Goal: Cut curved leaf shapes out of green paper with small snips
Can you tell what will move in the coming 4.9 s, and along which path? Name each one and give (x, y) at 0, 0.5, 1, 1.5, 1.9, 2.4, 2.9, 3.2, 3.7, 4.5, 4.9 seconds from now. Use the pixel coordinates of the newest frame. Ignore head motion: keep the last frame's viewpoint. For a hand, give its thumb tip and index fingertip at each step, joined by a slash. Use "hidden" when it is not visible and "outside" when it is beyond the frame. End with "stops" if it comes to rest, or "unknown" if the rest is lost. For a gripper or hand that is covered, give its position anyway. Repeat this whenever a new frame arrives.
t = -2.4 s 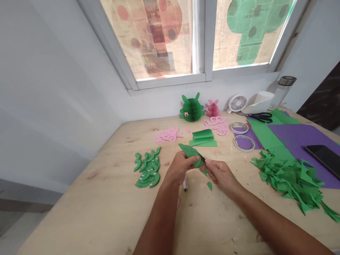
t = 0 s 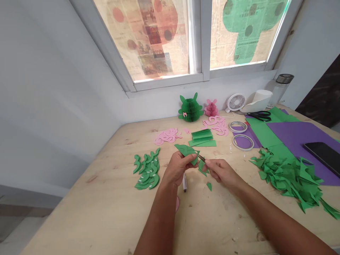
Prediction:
green paper leaf piece: (188, 152) (197, 155) (204, 159) (202, 157) (197, 151) (192, 148) (195, 150) stops
small thread snips: (202, 159) (218, 152) (216, 154) (215, 153) (218, 153) (207, 154) (207, 155) (206, 156) (206, 156) (207, 155) (209, 153)
left hand: (198, 155)/(198, 157) (206, 161)/(205, 163) (209, 160)/(207, 162) (206, 158)/(205, 160) (202, 154)/(201, 156) (197, 150)/(197, 150) (200, 152)/(201, 152) stops
right hand: (206, 160)/(203, 173) (209, 157)/(208, 156) (209, 159)/(212, 163) (210, 157)/(210, 161) (211, 156)/(212, 161) (211, 156)/(209, 167) (209, 156)/(208, 169) (209, 157)/(208, 169) (209, 157)/(209, 170) (209, 157)/(209, 170) (212, 154)/(209, 166)

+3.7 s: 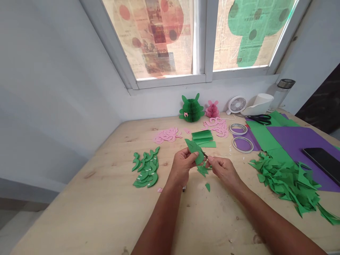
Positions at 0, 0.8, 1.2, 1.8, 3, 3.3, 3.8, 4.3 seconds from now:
small thread snips: (206, 157) (206, 156) (209, 154) (215, 156) (217, 158) (217, 157) (216, 157) (214, 158)
right hand: (209, 157)/(208, 171) (209, 157)/(208, 171) (212, 155)/(208, 166) (207, 160)/(209, 164) (217, 152)/(210, 160) (219, 150)/(210, 158) (218, 151)/(209, 159) (216, 153)/(209, 162)

